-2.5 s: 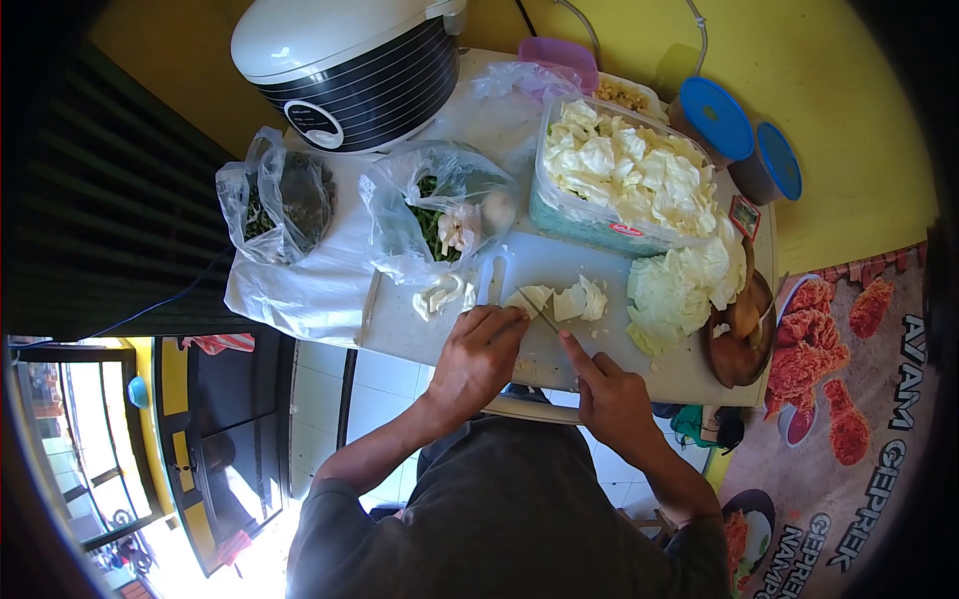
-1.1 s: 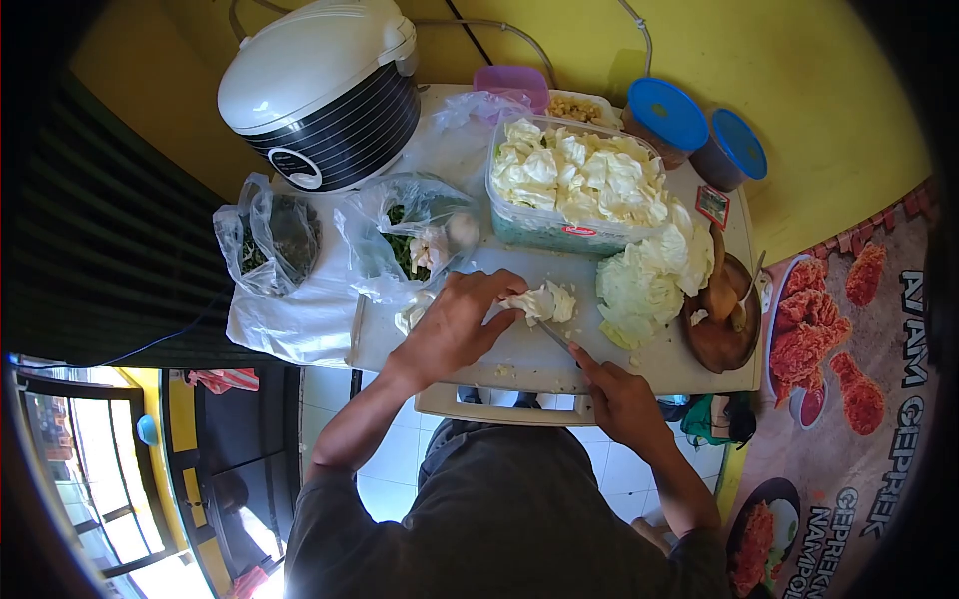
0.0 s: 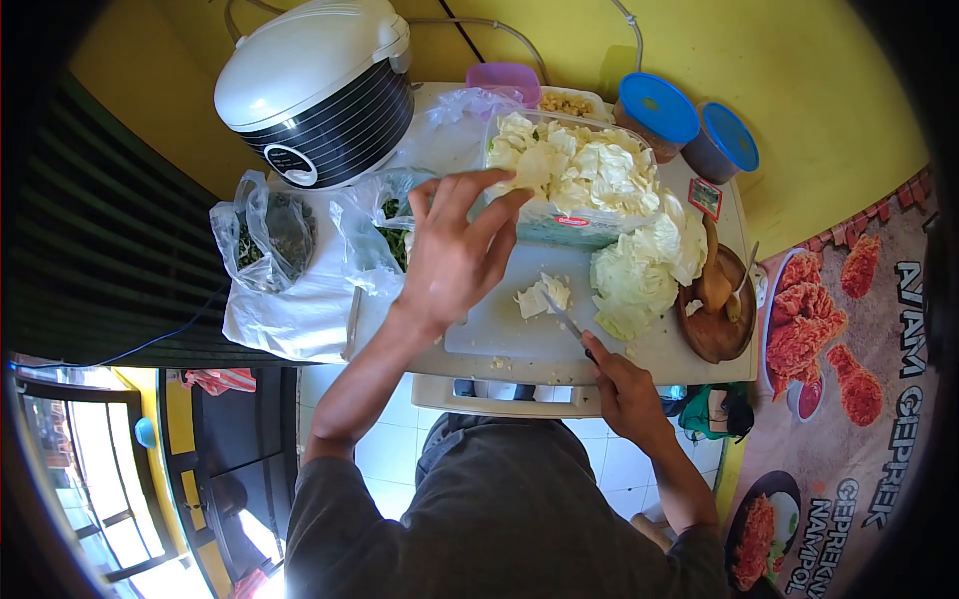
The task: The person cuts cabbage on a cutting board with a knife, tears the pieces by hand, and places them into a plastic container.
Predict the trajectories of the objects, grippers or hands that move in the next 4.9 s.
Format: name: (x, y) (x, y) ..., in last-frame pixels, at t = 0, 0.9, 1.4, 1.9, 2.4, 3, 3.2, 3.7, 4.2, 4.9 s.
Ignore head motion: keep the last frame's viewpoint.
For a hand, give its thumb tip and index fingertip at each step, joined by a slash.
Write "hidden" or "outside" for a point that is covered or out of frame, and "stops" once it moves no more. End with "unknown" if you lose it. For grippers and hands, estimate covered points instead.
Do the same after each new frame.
black-handled knife: (569, 325) (576, 321) (600, 331) (594, 307) (583, 280) (555, 298) (563, 289) (569, 280) (547, 294) (533, 340)
pale cabbage piece with stem: (542, 297) (542, 297) (542, 297) (561, 305) (538, 308) (527, 315) (527, 316) (523, 310) (515, 313) (502, 313)
left hand: (513, 220)/(520, 196) (538, 189)/(533, 162) (564, 250)/(554, 223) (565, 321)/(559, 276) (539, 330)/(531, 272) (525, 336)/(519, 298) (529, 341)/(525, 307) (516, 323)/(502, 278) (511, 327)/(507, 290) (493, 324)/(487, 313)
right hand: (596, 374)/(587, 333) (598, 372)/(591, 329) (609, 370)/(609, 328) (590, 355)/(600, 319) (547, 322)/(552, 318) (537, 333)/(543, 309) (532, 329)/(540, 306) (531, 328)/(547, 313) (530, 328)/(542, 308) (552, 384)/(542, 338)

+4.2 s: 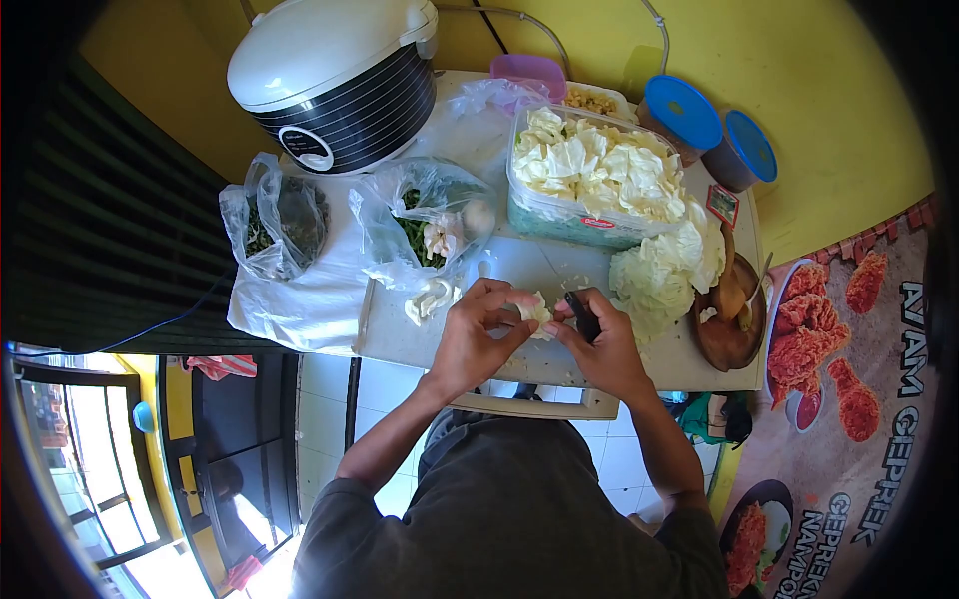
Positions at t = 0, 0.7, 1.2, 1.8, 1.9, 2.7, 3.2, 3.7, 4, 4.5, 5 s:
black-handled knife: (568, 295) (551, 341) (543, 332) (546, 334) (550, 339) (573, 302) (575, 328) (588, 297) (568, 287) (548, 314) (547, 314)
pale cabbage piece with stem: (536, 313) (521, 312) (521, 311) (520, 303) (520, 300) (528, 311) (535, 330) (537, 323) (537, 310) (537, 297) (535, 292)
left hand: (531, 327)/(529, 289) (511, 322)/(506, 311) (511, 323)/(507, 313) (507, 331)/(504, 315) (504, 336)/(504, 311) (506, 323)/(524, 307) (516, 341)/(526, 318) (523, 327)/(530, 312) (516, 318)/(509, 310) (519, 304)/(506, 303) (520, 302)/(511, 297)
right hand: (549, 328)/(562, 309) (567, 386)/(561, 340) (579, 392)/(562, 341) (576, 374)/(559, 332) (587, 374)/(573, 331) (587, 341)/(585, 304) (553, 346)/(557, 335) (554, 327)/(565, 325) (555, 316)/(564, 302) (566, 373)/(565, 318) (570, 377)/(564, 323)

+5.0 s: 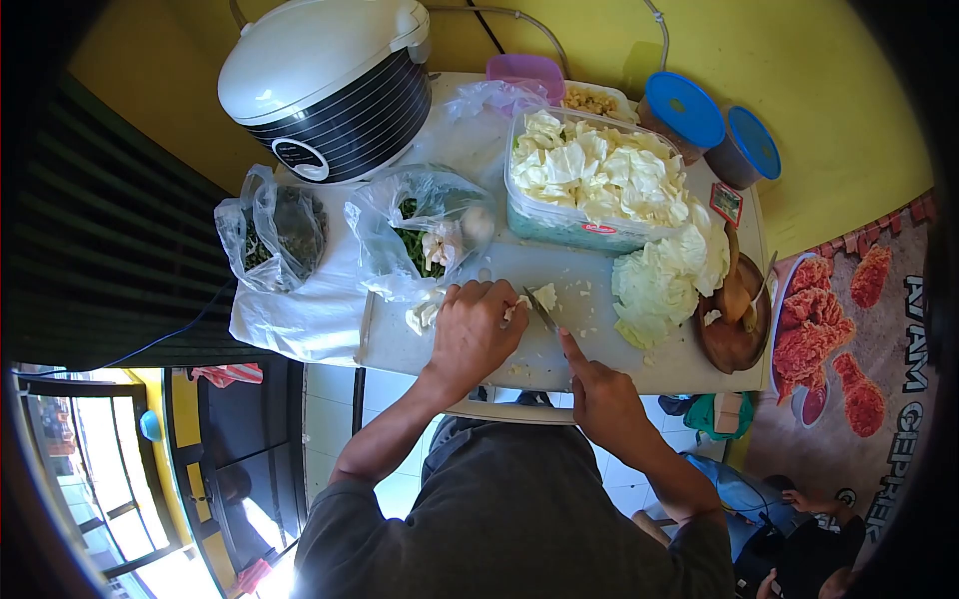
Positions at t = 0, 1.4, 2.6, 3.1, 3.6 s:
black-handled knife: (548, 320) (585, 300) (684, 312) (726, 263) (784, 256)
curled pale cabbage leaf: (710, 249) (710, 249) (710, 249) (703, 238) (725, 211)
left hand: (521, 309)/(512, 304) (526, 326)/(555, 312) (556, 219)/(563, 169) (544, 343)/(549, 324) (544, 342)/(546, 322)
right hand: (573, 383)/(566, 330) (604, 342)/(598, 298) (659, 336)/(666, 331) (698, 260)/(718, 238) (744, 236)/(746, 229)

